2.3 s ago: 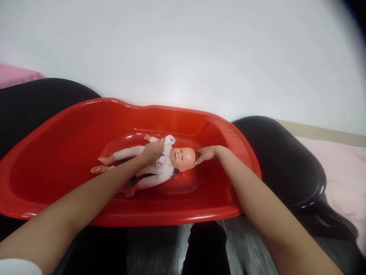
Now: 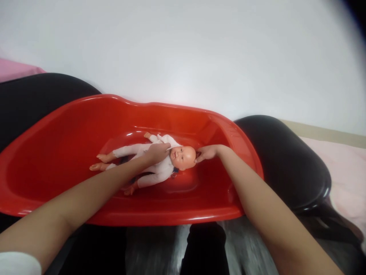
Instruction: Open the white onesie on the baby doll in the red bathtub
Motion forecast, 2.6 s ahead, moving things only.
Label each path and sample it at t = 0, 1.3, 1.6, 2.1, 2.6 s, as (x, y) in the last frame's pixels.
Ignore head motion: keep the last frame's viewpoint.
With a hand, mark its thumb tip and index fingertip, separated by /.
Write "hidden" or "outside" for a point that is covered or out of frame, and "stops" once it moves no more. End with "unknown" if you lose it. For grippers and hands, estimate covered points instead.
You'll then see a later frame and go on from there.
small white cloth: (169, 143) (152, 136) stops
left hand: (167, 151)/(168, 151) (148, 140)/(147, 140) stops

